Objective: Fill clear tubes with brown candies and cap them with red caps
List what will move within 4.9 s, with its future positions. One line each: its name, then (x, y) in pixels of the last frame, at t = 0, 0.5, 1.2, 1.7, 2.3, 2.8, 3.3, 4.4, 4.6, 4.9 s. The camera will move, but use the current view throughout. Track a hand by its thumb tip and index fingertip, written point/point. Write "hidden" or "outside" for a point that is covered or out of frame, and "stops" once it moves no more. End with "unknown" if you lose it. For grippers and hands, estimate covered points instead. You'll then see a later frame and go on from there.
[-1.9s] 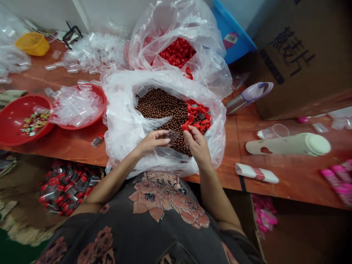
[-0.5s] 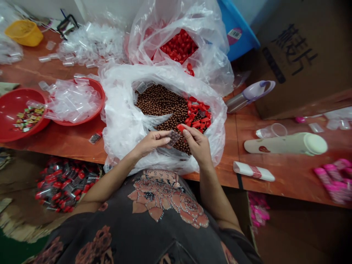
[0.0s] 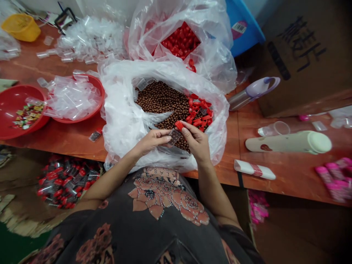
clear tube with brown candies: (175, 135) (176, 137) (174, 136) (174, 132) (172, 135) (171, 141) (165, 143) (96, 139) (86, 138) hidden
red cap: (179, 125) (181, 126) (179, 128) (183, 124) (176, 128) (172, 133) (168, 133) (96, 133) (85, 134) hidden
left hand: (173, 139)/(180, 133) (174, 142)/(180, 135) (171, 139)/(177, 132) (173, 137)/(175, 126) (173, 139)/(177, 128) (167, 122)/(180, 136) (166, 126)/(177, 127) (88, 131)/(91, 127) (88, 132)/(84, 131) (92, 116)/(91, 111)
right hand: (183, 129)/(179, 121) (184, 129)/(180, 122) (184, 133)/(181, 125) (187, 129)/(184, 120) (177, 138)/(176, 125) (165, 144)/(171, 128) (183, 131)/(182, 127) (151, 145)/(154, 124) (168, 132)/(167, 122) (191, 118)/(189, 111)

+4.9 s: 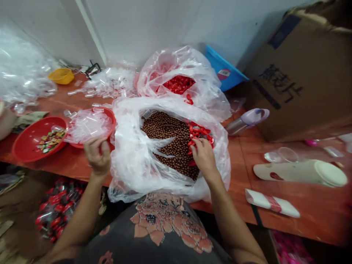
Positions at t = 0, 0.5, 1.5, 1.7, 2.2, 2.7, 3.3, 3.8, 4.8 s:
clear tube with brown candies: hidden hidden (174, 129) (176, 132) (173, 147) (175, 153) (175, 162) stops
red cap: hidden hidden hidden hidden hidden (194, 148) (185, 152) (194, 154) (176, 158)
left hand: (105, 144)/(105, 139) (153, 118)/(152, 115) (177, 133)/(177, 129) (178, 136)/(178, 132) (175, 154)/(175, 144) (176, 159)/(178, 151) (176, 168)/(179, 162) (175, 168)/(178, 160) (174, 168)/(177, 159)
right hand: (193, 144)/(190, 138) (188, 154)/(189, 153) (194, 154)/(191, 149) (195, 154)/(191, 149) (185, 152)/(188, 148) (190, 148)/(191, 141) (182, 160)/(179, 152) (190, 155)/(189, 152) (172, 171)/(177, 154)

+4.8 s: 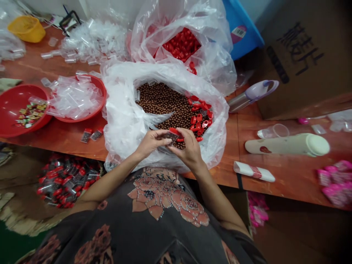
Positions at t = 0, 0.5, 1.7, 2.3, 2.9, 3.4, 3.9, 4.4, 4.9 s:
clear tube with brown candies: (171, 137) (170, 139) (165, 146) (167, 150) (101, 144) (151, 146) (163, 149) (147, 157) hidden
red cap: (174, 131) (173, 133) (167, 139) (168, 142) (97, 136) (152, 137) (160, 139) (145, 150) hidden
left hand: (172, 141)/(175, 132) (172, 143)/(175, 135) (160, 126)/(172, 128) (168, 133)/(173, 133) (86, 130)/(105, 126) (151, 133)/(158, 131) (163, 145)/(162, 129) (152, 153)/(151, 134) (103, 132)/(98, 127)
right hand: (169, 144)/(176, 127) (178, 139)/(174, 131) (179, 140)/(181, 134) (159, 155)/(165, 135) (149, 156)/(147, 137) (148, 155)/(150, 131) (156, 154)/(160, 132) (149, 163)/(146, 143) (148, 159)/(146, 140)

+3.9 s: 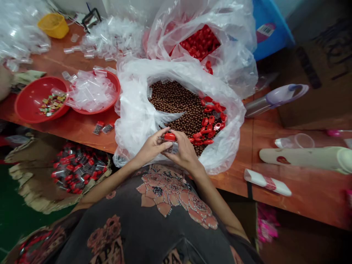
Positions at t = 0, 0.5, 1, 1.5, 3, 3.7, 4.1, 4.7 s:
clear tube with brown candies: (172, 147) (155, 153) hidden hidden hidden hidden hidden hidden
red cap: (170, 136) (153, 146) hidden hidden hidden hidden hidden hidden
clear tube with brown candies: hidden hidden hidden hidden (152, 90) (192, 121) (179, 127) (184, 126)
red cap: hidden hidden hidden hidden hidden (214, 132) (203, 133) (216, 131)
left hand: (172, 143)/(172, 128) (161, 149)/(161, 131) (114, 126)/(109, 121) (70, 139)/(61, 134) (152, 98)/(155, 86) (190, 125)/(192, 121) (180, 125)/(189, 120) (186, 128)/(187, 117)
right hand: (164, 151)/(170, 130) (156, 159)/(156, 139) (155, 156)/(156, 137) (162, 149)/(163, 133) (195, 128)/(197, 120) (214, 133)/(216, 127) (206, 135)/(205, 131) (216, 138)/(219, 129)

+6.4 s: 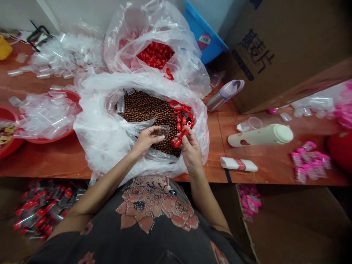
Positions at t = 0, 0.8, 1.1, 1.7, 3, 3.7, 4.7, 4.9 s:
clear tube with brown candies: (163, 132) (159, 142) (162, 144) (147, 144) (149, 149) (151, 153) hidden hidden
red cap: (184, 133) (162, 137) (163, 136) (148, 136) (152, 140) (152, 145) hidden hidden
clear tube with brown candies: hidden hidden hidden hidden hidden hidden (116, 106) (121, 101)
left hand: (166, 137)/(165, 129) (161, 146)/(163, 138) (160, 140)/(161, 138) (137, 127)/(152, 131) (143, 128)/(159, 139) (150, 136)/(153, 148) (107, 105)/(110, 109) (124, 109)/(123, 103)
right hand: (183, 136)/(184, 127) (164, 141)/(160, 133) (155, 150)/(159, 132) (164, 133)/(162, 133) (166, 141)/(166, 139) (148, 158)/(149, 139) (169, 143)/(168, 138) (171, 143)/(170, 143)

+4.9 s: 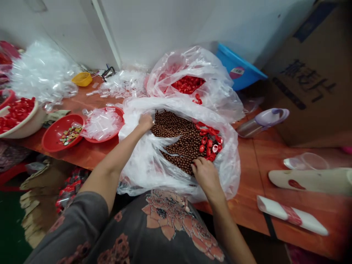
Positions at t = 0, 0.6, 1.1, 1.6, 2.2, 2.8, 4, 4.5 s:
clear tube with brown candies: (153, 117) (173, 133) (182, 128) (179, 142) (182, 151) (182, 158) (168, 155) (173, 164)
red cap: hidden (204, 154) (197, 152) (196, 155) (192, 149) (186, 152) (170, 147) (178, 156)
left hand: (154, 124)/(154, 119) (173, 136)/(174, 133) (184, 133)/(182, 129) (180, 148)/(179, 141) (181, 158)/(181, 149) (183, 164)/(186, 156) (163, 139)/(177, 145) (174, 147)/(183, 160)
right hand: (194, 163)/(192, 162) (202, 163)/(198, 158) (200, 162)/(201, 155) (195, 163)/(198, 151) (193, 152)/(193, 148) (187, 156)/(184, 150) (182, 158)/(179, 156) (186, 151)/(186, 150)

